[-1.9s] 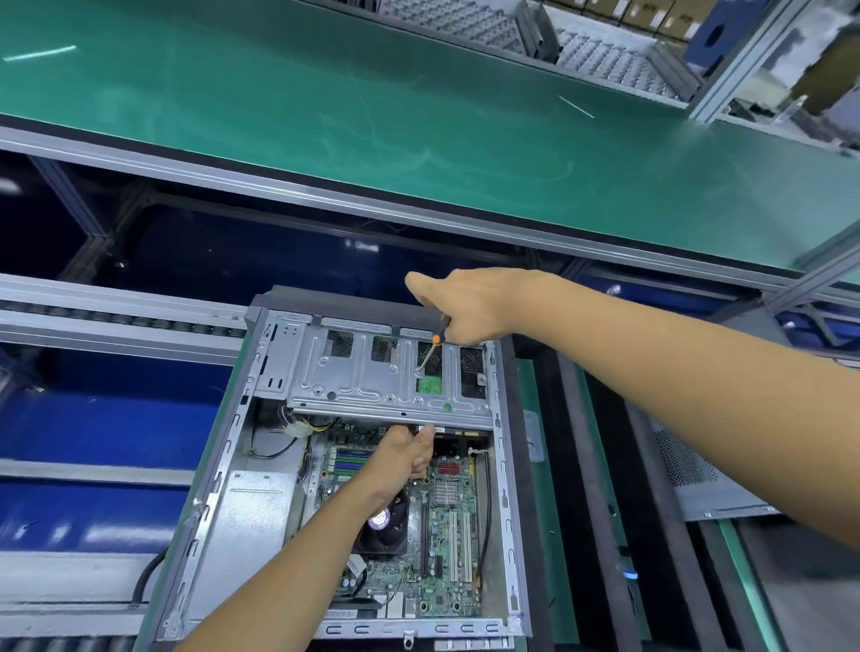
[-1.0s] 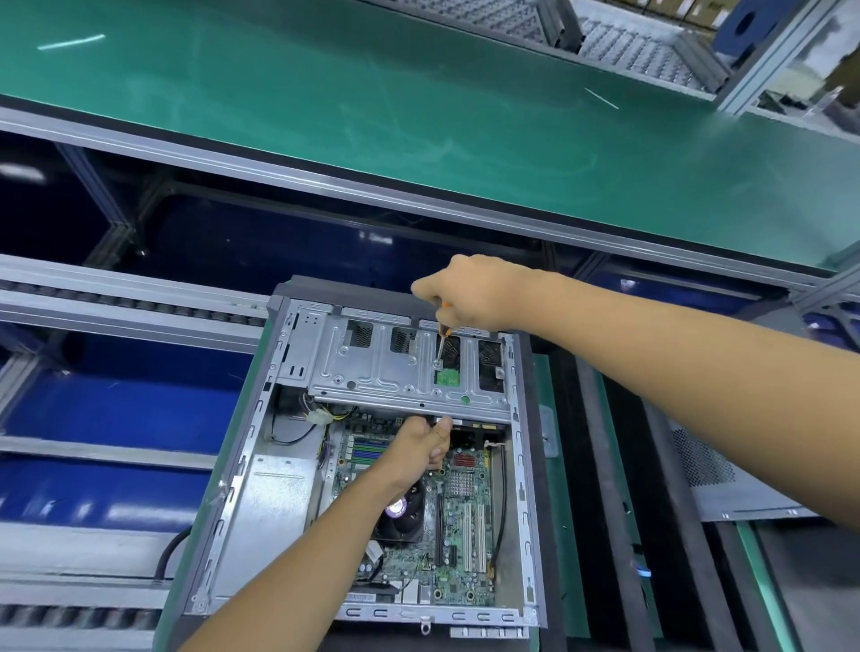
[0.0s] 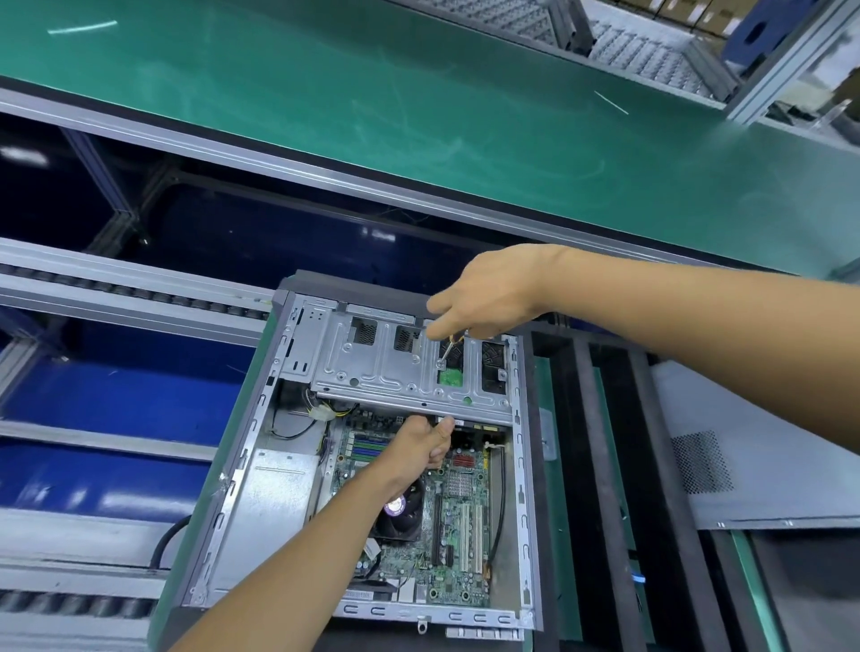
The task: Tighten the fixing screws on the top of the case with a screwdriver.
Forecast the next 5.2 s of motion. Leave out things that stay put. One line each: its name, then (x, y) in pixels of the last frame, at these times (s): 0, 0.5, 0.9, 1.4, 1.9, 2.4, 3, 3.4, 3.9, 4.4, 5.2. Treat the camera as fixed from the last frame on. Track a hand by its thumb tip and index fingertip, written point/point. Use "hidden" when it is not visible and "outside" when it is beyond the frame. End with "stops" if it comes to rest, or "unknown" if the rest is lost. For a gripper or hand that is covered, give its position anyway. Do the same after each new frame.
orange and black screwdriver: (453, 339) (460, 332) (459, 334) (459, 333) (470, 331) (466, 336) (462, 332) (460, 331) (450, 329) stops
right hand: (467, 323)/(445, 325) (469, 320)/(458, 301) (468, 313)/(463, 307) (470, 323)/(447, 306) (471, 328)/(470, 289) (481, 319)/(483, 324) (474, 308)/(450, 303) (469, 313)/(475, 314) (452, 305)/(465, 300) (439, 302)/(457, 295) (465, 304)/(439, 295)

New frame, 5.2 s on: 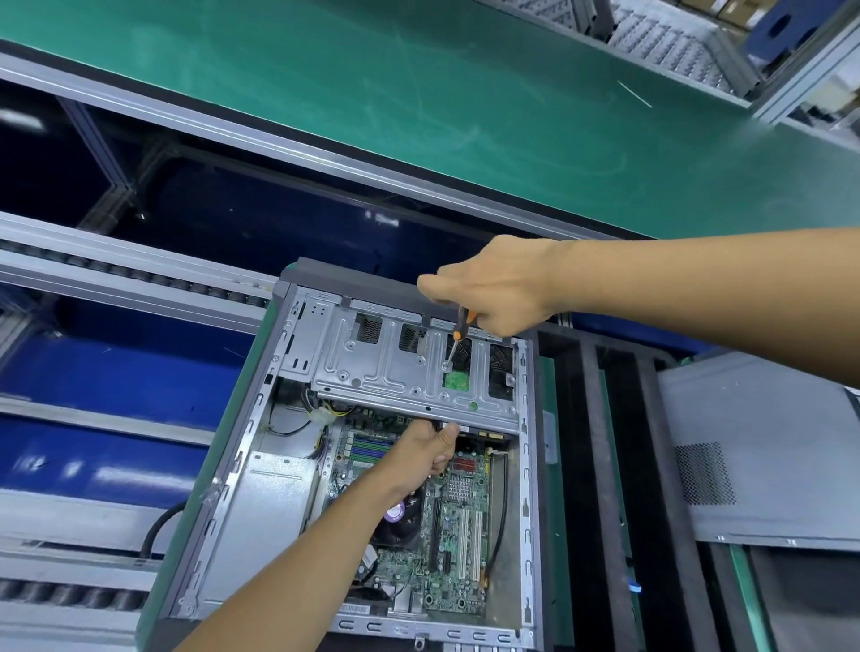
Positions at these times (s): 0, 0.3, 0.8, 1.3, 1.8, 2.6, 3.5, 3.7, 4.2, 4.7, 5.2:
orange and black screwdriver: (460, 331) (458, 330) (459, 332) (464, 330) (467, 337) (503, 319) (510, 345) (514, 340) (512, 339) (515, 339) (525, 346)
left hand: (458, 423)/(432, 460) (455, 423)/(432, 460) (456, 422)/(431, 459) (457, 422)/(431, 459) (461, 423)/(432, 457) (403, 356)/(419, 363) (407, 326)/(410, 332) (414, 331)/(425, 337) (420, 335)/(430, 333) (435, 342)/(435, 340) (430, 349)/(437, 335)
right hand: (478, 308)/(452, 298) (462, 297)/(480, 292) (457, 306)/(470, 294) (476, 300)/(474, 297) (476, 327)/(471, 312) (525, 320)/(542, 322) (539, 351)/(543, 351) (540, 346)/(545, 346) (533, 341)/(547, 343) (540, 335)/(543, 345) (552, 338)/(559, 350)

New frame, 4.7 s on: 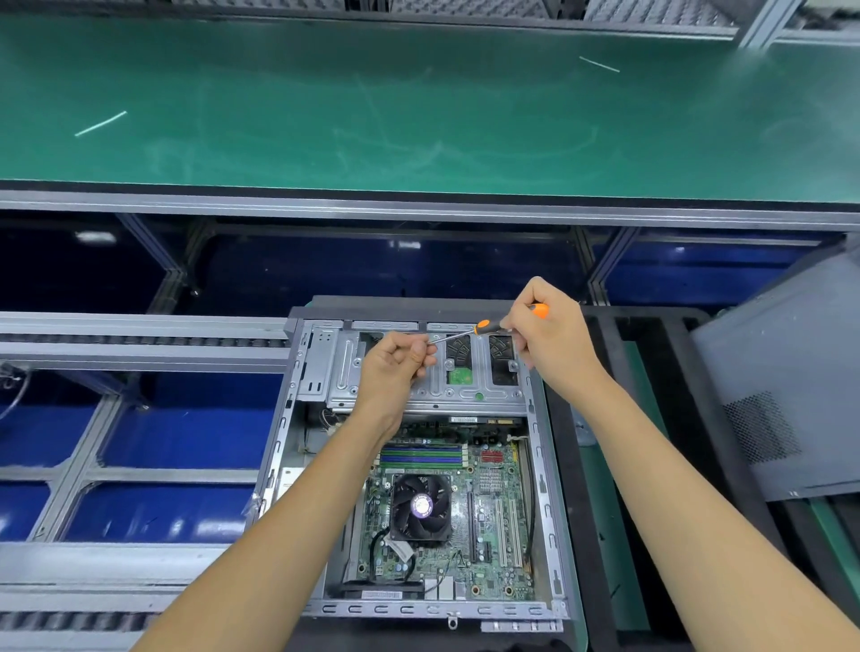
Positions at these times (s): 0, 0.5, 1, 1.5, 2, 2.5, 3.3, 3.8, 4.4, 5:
orange and black screwdriver: (490, 324) (501, 328) (492, 352) (486, 352) (472, 352) (461, 348) stops
left hand: (424, 343)/(427, 342) (424, 350)/(429, 337) (450, 370)/(450, 367) (443, 385)/(448, 383) (446, 390)/(447, 387) (462, 378)/(451, 377) (459, 382)/(455, 380) (470, 371)/(450, 371) (490, 369)/(459, 357) (470, 361)/(453, 360)
right hand: (513, 316)/(517, 324) (526, 316)/(533, 326) (506, 330)/(512, 336) (496, 329)/(505, 335) (475, 332)/(488, 334) (444, 326)/(458, 316) (457, 340)/(455, 335) (471, 336)/(460, 327) (467, 336)/(473, 323) (468, 345)/(454, 329)

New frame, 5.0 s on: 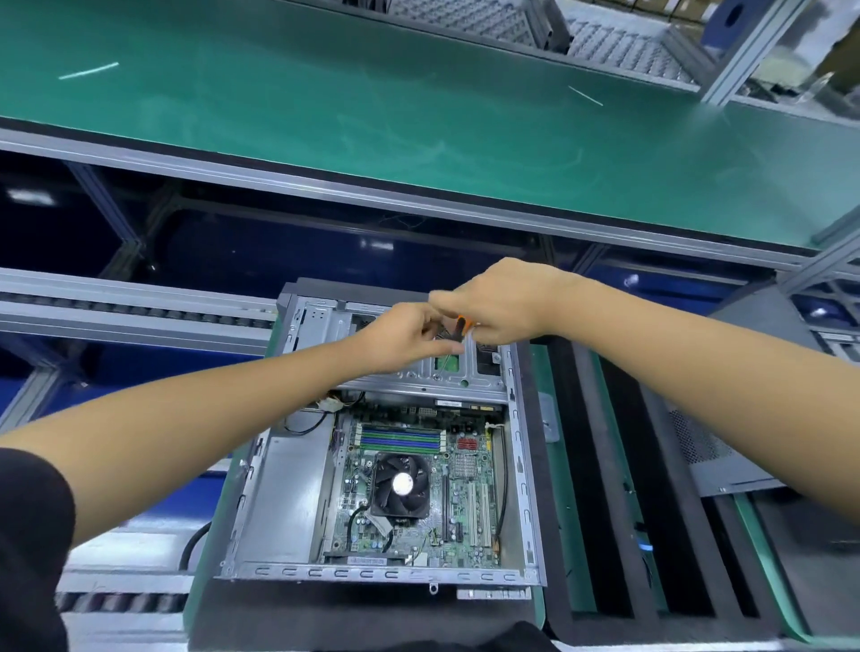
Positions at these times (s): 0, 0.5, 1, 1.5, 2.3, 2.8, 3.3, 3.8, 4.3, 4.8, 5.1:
orange and black screwdriver: (453, 332) (451, 334) (444, 324) (450, 315) (456, 329) (479, 315) (492, 327) (536, 341) (569, 339) (582, 336) (578, 327)
left hand: (465, 345)/(449, 342) (456, 350)/(448, 345) (465, 354)/(443, 345) (464, 347)/(443, 332) (456, 350)/(455, 331) (402, 344)/(415, 333) (423, 355)/(430, 373) (457, 373)/(460, 374) (482, 371)/(493, 372) (488, 360)/(500, 355) (486, 349)/(495, 340)
right hand: (466, 329)/(456, 311) (454, 341)/(444, 323) (448, 321)/(441, 299) (450, 316)/(454, 309) (454, 312)/(466, 308) (494, 300)/(495, 297) (516, 311)/(513, 305) (556, 324)/(551, 316) (588, 324)/(593, 317) (603, 328)/(605, 315) (605, 318)/(606, 305)

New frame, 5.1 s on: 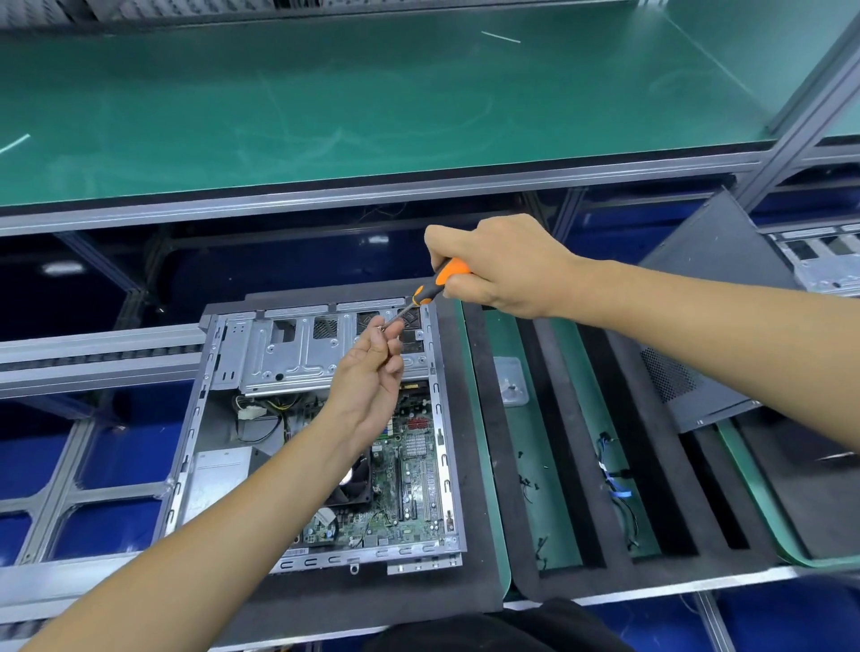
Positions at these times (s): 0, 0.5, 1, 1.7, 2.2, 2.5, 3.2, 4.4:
orange and black screwdriver: (426, 293) (428, 284) (428, 277) (425, 279) (422, 284) (419, 288) (415, 287) (418, 256)
left hand: (379, 331)/(388, 320) (379, 323)/(388, 314) (377, 329)/(380, 312) (416, 323)/(416, 323) (419, 332)/(421, 330) (419, 336)/(417, 333) (417, 335)/(414, 335) (397, 307)/(401, 311)
right hand: (452, 278)/(450, 264) (450, 275)/(448, 260) (453, 269)/(452, 253) (433, 263)/(434, 259) (427, 269)/(428, 267) (420, 276)/(423, 272) (414, 272)/(412, 265) (424, 228)/(424, 234)

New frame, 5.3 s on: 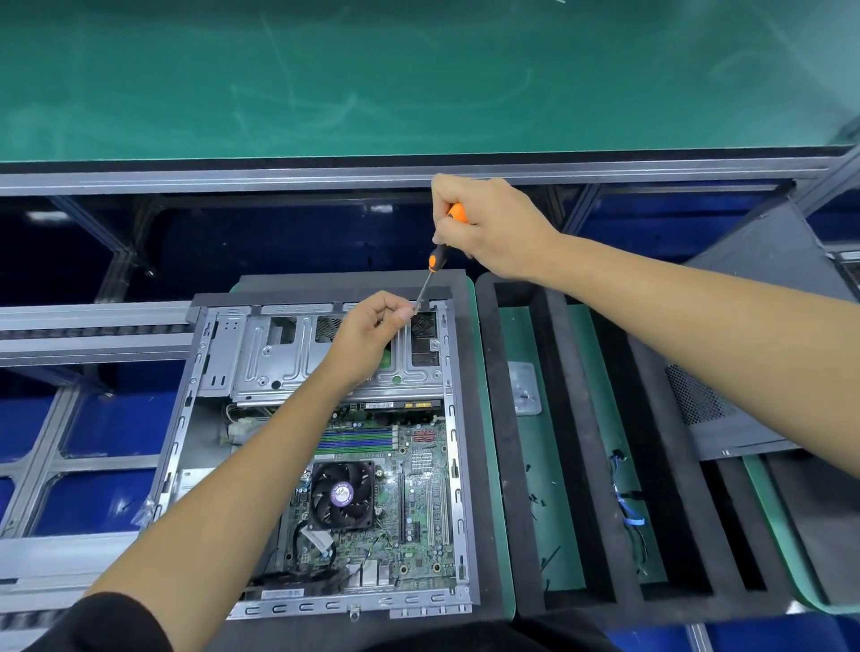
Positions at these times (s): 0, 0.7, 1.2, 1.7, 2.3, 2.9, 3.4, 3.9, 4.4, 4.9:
orange and black screwdriver: (437, 257) (437, 259) (447, 266) (440, 259) (428, 268) (422, 277) (428, 275) (445, 292) stops
left hand: (408, 307)/(415, 312) (398, 299)/(406, 310) (390, 301)/(391, 317) (403, 336)/(402, 334) (398, 332)/(399, 327) (394, 328)/(399, 326) (399, 330)/(412, 316) (414, 342)/(416, 332) (423, 341)/(427, 336) (425, 336)/(428, 337)
right hand: (444, 222)/(446, 229) (444, 224)/(440, 229) (453, 231)/(454, 236) (449, 227)/(450, 231) (435, 236)/(438, 239) (430, 248)/(426, 248) (435, 250)/(429, 247) (447, 270)/(446, 270) stops

